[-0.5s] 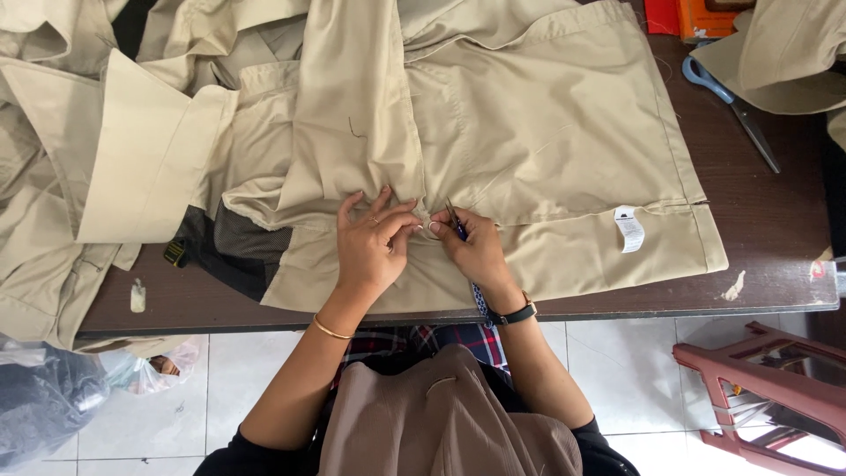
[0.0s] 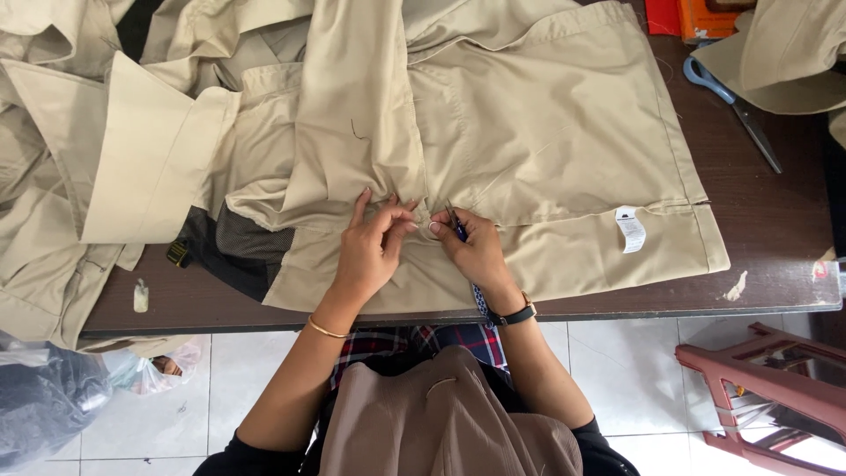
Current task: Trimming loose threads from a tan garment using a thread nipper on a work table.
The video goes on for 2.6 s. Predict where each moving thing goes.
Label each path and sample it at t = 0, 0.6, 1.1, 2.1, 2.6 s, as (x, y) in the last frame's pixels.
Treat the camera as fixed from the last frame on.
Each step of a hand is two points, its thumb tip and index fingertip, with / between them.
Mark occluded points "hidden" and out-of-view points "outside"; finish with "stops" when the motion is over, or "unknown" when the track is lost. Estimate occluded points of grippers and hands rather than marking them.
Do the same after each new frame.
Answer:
blue thread nipper: (457, 225) (476, 229) (437, 256) (434, 250) (430, 244)
right hand: (429, 224)/(428, 221) (453, 228)/(447, 219) (434, 232)/(418, 252) (431, 227)/(419, 246) (426, 222)/(415, 242)

